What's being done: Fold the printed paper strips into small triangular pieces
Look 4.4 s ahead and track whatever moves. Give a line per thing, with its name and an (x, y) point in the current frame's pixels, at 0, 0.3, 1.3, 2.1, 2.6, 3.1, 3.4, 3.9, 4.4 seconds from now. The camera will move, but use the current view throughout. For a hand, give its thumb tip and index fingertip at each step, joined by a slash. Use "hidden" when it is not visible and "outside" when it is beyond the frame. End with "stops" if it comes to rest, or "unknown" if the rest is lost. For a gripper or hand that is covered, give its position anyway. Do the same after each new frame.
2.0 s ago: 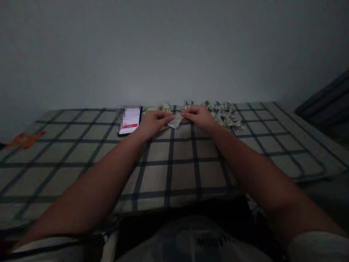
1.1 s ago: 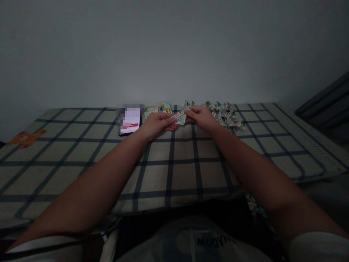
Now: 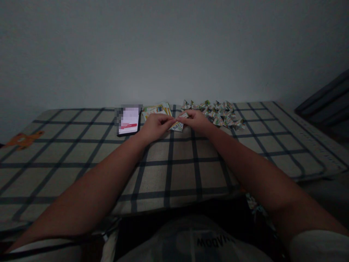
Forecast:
folded printed paper piece: (178, 124) (180, 122) (180, 121) (179, 122) (180, 120) (181, 119) (177, 123) (179, 115) (180, 115)
left hand: (177, 121)/(176, 124) (179, 122)/(176, 127) (179, 122)/(178, 122) (179, 122)/(178, 123) (176, 117)/(177, 118) (175, 118)/(178, 118) (176, 118)/(179, 121) (179, 123)/(179, 117) (179, 122)/(176, 114)
right hand: (175, 119)/(179, 120) (178, 116)/(182, 118) (178, 109)/(183, 119) (175, 119)/(178, 118) (181, 110)/(181, 114) (181, 108)/(181, 113) (178, 116)/(178, 118) (176, 116)/(187, 112) (178, 121)/(181, 121)

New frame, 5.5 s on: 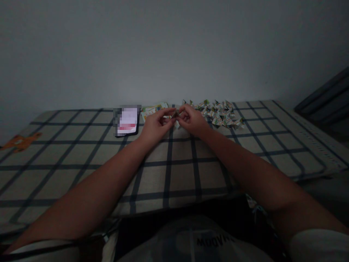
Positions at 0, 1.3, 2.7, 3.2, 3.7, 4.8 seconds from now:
left hand: (177, 122)/(176, 110) (173, 116)/(168, 104) (177, 119)/(174, 118) (177, 121)/(175, 120) (176, 120)/(174, 119) (176, 117)/(175, 116)
right hand: (177, 121)/(178, 115) (181, 117)/(173, 104) (175, 118)/(178, 118) (175, 119)/(178, 121) (175, 117)/(178, 120) (175, 115)/(182, 120)

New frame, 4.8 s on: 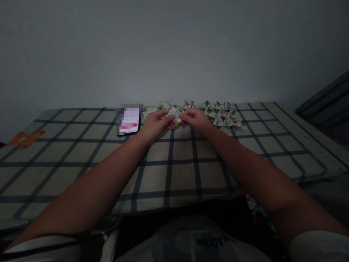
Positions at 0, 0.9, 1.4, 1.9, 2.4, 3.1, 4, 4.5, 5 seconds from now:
folded printed paper piece: (176, 116) (173, 122) (174, 123) (179, 123) (179, 123) (180, 121) (182, 120) (179, 115) (177, 120)
left hand: (177, 117)/(176, 116) (176, 116)/(175, 119) (177, 115)/(176, 122) (182, 122)/(183, 121) (183, 121)/(184, 120) (179, 121)/(179, 120) (183, 121)/(182, 120) (178, 115)/(175, 116) (177, 120)/(174, 120)
right hand: (176, 115)/(183, 121) (174, 130)/(172, 123) (175, 122)/(176, 124) (177, 116)/(179, 118) (176, 116)/(180, 116) (178, 115)/(181, 116) (180, 111)/(183, 113) (180, 109)/(183, 109) (178, 117)/(182, 116)

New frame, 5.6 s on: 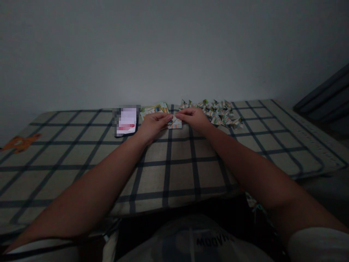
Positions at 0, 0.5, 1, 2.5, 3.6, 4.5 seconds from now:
folded printed paper piece: (175, 121) (175, 116) (172, 111) (176, 118) (172, 117) (169, 119)
left hand: (175, 116)/(174, 118) (173, 114)/(172, 116) (170, 112)/(169, 112) (176, 122)/(173, 120) (173, 116)/(167, 114) (168, 111)/(167, 116)
right hand: (175, 116)/(176, 117) (176, 111)/(176, 110) (176, 108)/(177, 112) (174, 118)/(176, 118) (174, 118)/(174, 117) (172, 118)/(172, 116)

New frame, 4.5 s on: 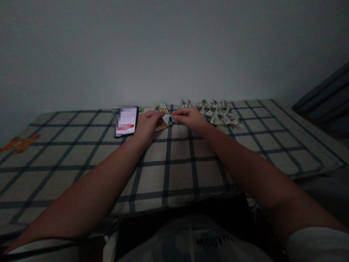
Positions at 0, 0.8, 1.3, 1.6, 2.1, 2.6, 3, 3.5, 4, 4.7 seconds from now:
left hand: (167, 111)/(166, 116) (172, 116)/(169, 122) (171, 115)/(167, 120) (171, 112)/(167, 117) (172, 116)/(171, 113) (172, 117)/(173, 109) (171, 125)/(176, 112) (172, 113)/(174, 114) (176, 120)/(171, 127) (174, 116)/(174, 120)
right hand: (171, 118)/(171, 116) (172, 118)/(172, 117) (172, 117)/(174, 123) (171, 116)/(176, 122) (169, 124)/(175, 124) (170, 121)/(172, 117) (175, 123)/(170, 119) (178, 117)/(171, 116) (173, 118)/(170, 115) (170, 117)/(172, 117)

